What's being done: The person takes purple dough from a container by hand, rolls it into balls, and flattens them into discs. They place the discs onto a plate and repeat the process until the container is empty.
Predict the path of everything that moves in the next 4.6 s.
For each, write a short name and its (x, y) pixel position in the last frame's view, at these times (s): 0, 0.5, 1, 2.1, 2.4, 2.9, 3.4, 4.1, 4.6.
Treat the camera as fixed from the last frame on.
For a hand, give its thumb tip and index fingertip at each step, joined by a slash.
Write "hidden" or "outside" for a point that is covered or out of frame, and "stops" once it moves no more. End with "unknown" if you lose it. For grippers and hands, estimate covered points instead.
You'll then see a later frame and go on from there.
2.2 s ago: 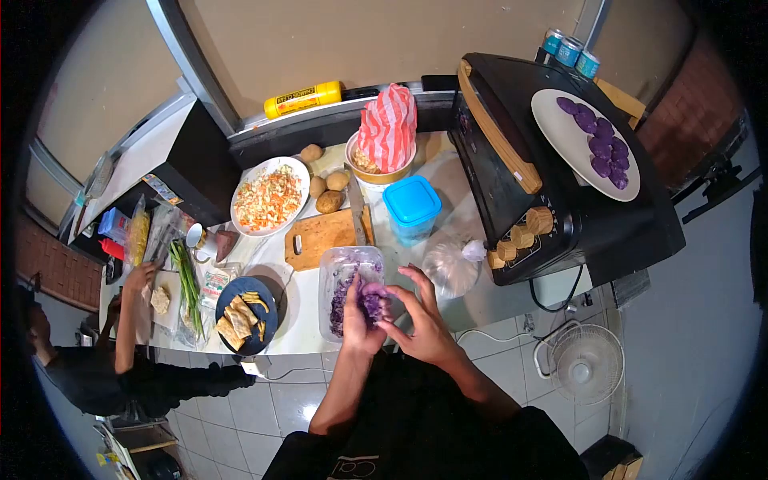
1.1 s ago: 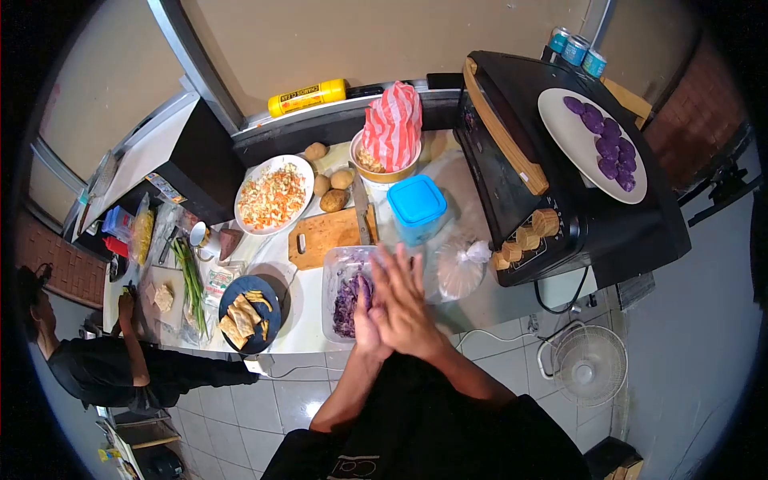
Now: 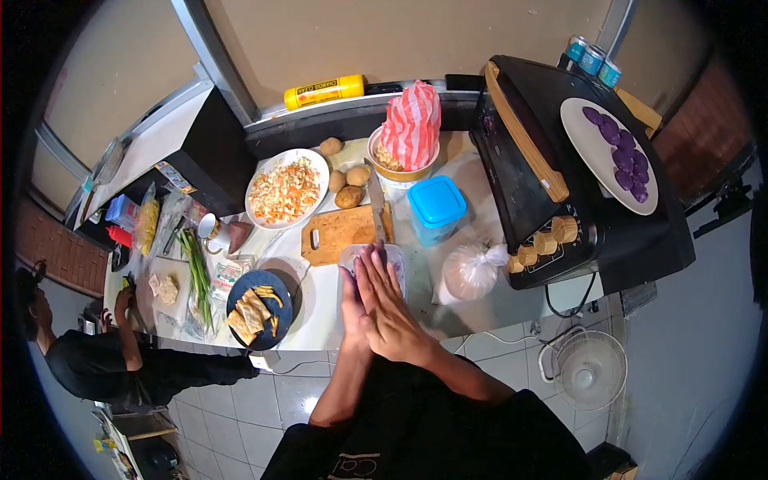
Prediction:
lump of purple dough: hidden hidden (367, 299) (333, 295) (330, 309) (328, 300) (331, 302) (334, 303) (346, 299)
left hand: (338, 271)/(368, 243) (355, 279)/(386, 262) (349, 273)/(366, 273) (322, 275)/(341, 272) (322, 286)/(337, 294) (324, 282)/(336, 283) (326, 284)/(339, 285) (331, 286)/(342, 285) (340, 284)/(359, 279)
right hand: (357, 313)/(360, 261) (369, 283)/(378, 232) (395, 290)/(389, 263) (381, 313)/(390, 303) (369, 288)/(371, 280) (369, 279)/(368, 272) (374, 274)/(370, 270) (368, 279)/(366, 275) (355, 301)/(357, 287)

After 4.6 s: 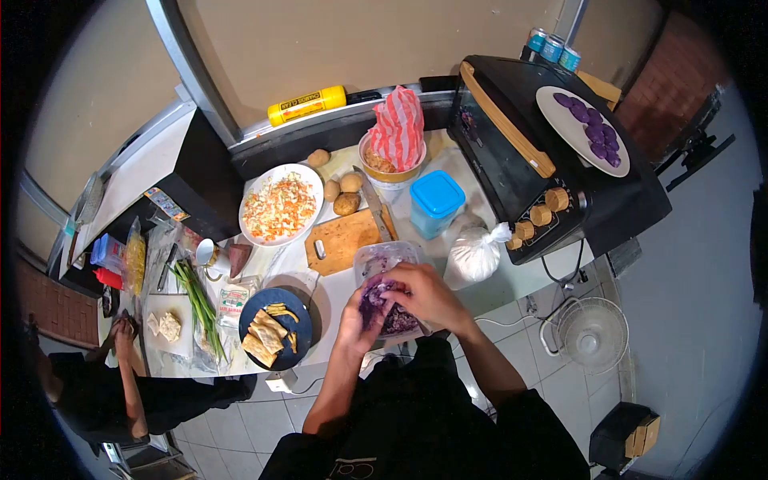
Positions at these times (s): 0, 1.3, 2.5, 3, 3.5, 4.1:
lump of purple dough: (373, 296) (390, 294) (385, 298) (395, 285) hidden hidden
left hand: (362, 283)/(379, 276) (395, 284)/(407, 276) (370, 281)/(394, 287) (382, 264)/(392, 282) (373, 266)/(402, 232) (381, 272)/(394, 244)
right hand: (385, 295)/(385, 281) (418, 316)/(419, 286) (427, 308)/(432, 298) (432, 278)/(429, 265) (401, 299)/(388, 254) (409, 275)/(394, 224)

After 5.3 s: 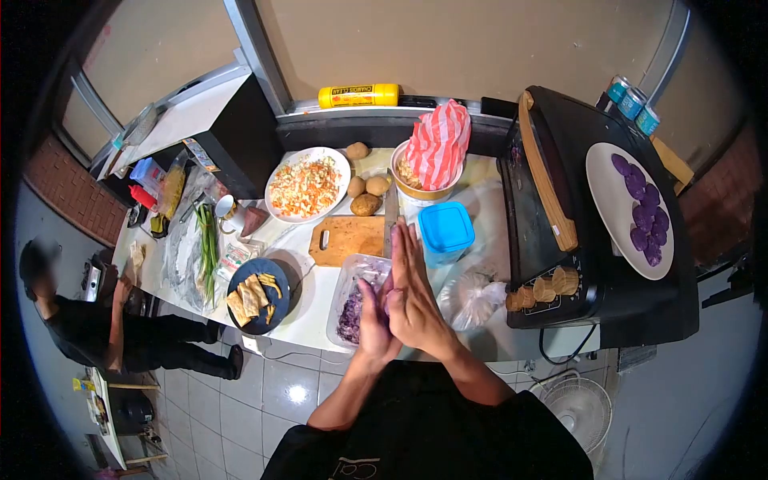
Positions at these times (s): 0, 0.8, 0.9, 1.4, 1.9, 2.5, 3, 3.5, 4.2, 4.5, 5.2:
left hand: (357, 278)/(399, 255) (339, 268)/(368, 240) (338, 272)/(372, 246) (338, 276)/(360, 267) (349, 268)/(367, 283) (344, 266)/(366, 272) (343, 269)/(375, 264) (335, 282)/(375, 257) (350, 278)/(365, 261) (348, 273)/(363, 258) (346, 280)/(373, 266)
right hand: (391, 290)/(401, 230) (366, 297)/(372, 242) (363, 282)/(373, 231) (385, 260)/(381, 240) (410, 265)/(396, 261) (419, 266)/(407, 267) (401, 283)/(397, 269) (360, 304)/(361, 262) (375, 306)/(373, 264) (370, 338)/(365, 295) (371, 336)/(368, 293)

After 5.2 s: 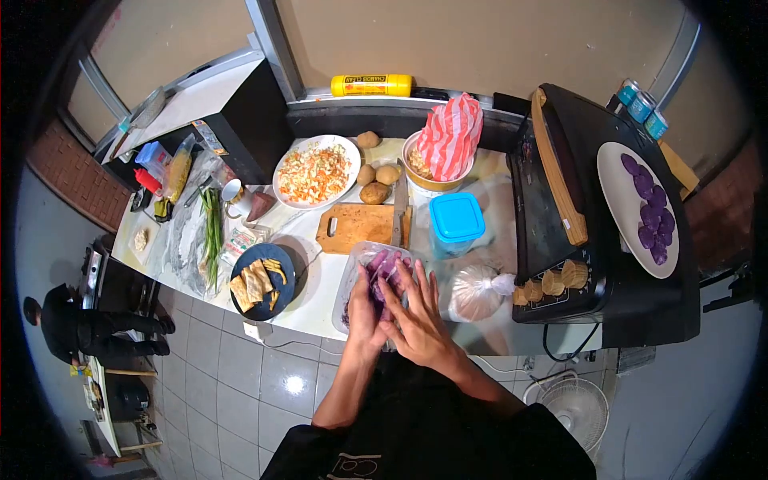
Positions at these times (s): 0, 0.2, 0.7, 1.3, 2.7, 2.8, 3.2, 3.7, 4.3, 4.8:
lump of purple dough: (379, 290) (379, 291) (377, 288) (378, 293) (367, 295) (368, 300) (365, 292) (354, 297) (347, 304) (355, 310)
left hand: (356, 266)/(383, 253) (357, 264)/(380, 249) (360, 266)/(378, 264) (355, 267)/(381, 247) (360, 265)/(373, 294) (367, 267)/(382, 291) (374, 282)/(388, 279) (335, 269)/(366, 267) (321, 271)/(358, 268) (330, 278)/(364, 277)
right hand: (380, 323)/(379, 279) (383, 322)/(381, 279) (400, 318)/(398, 280) (384, 326)/(383, 280) (380, 326)/(383, 310) (387, 320)/(388, 307) (406, 298)/(408, 291) (356, 316)/(362, 281) (342, 331)/(348, 296) (353, 321)/(360, 301)

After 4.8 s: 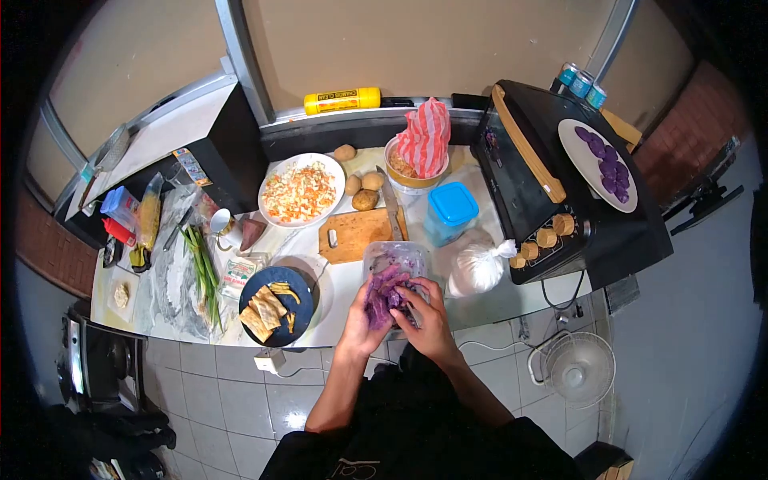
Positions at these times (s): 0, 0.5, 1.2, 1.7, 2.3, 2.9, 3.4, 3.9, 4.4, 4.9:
lump of purple dough: (396, 299) (402, 290) (413, 274) (431, 280) (428, 282) (419, 289) (419, 282) (418, 279) stops
left hand: (368, 275)/(396, 267) (393, 287)/(395, 272) (405, 275)/(405, 264) (428, 276)/(412, 262) (430, 278)/(404, 261) (420, 283)/(388, 263) (429, 282)/(400, 262) (429, 277)/(393, 256) (433, 278)/(397, 254) (434, 280)/(401, 256)
right hand: (396, 310)/(400, 289) (409, 294)/(406, 280) (417, 291)/(417, 256) (431, 295)/(423, 266) (427, 297)/(417, 271) (417, 306)/(404, 277) (421, 296)/(409, 270) stops

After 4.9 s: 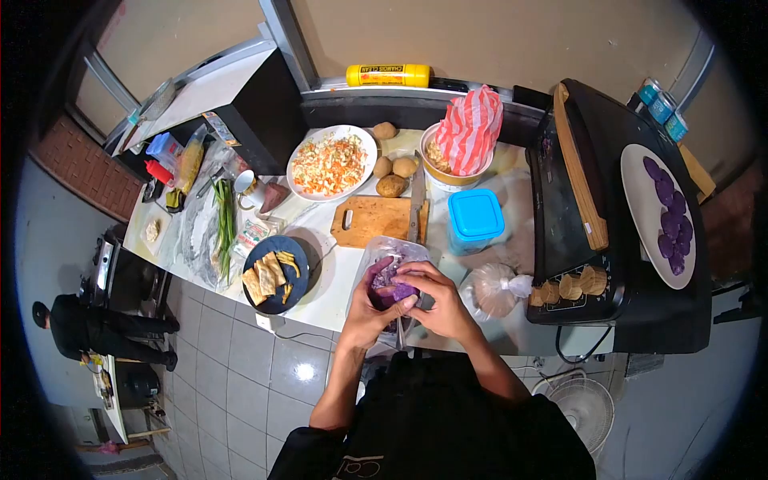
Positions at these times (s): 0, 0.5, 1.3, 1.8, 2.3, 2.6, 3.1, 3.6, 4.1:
right hand: (404, 308)/(395, 280) (405, 314)/(393, 288) (404, 315)/(395, 287) (405, 328)/(397, 296) (412, 316)/(400, 286) (405, 310)/(397, 281) (401, 313)/(392, 283) (406, 316)/(394, 283) (412, 315)/(396, 288)

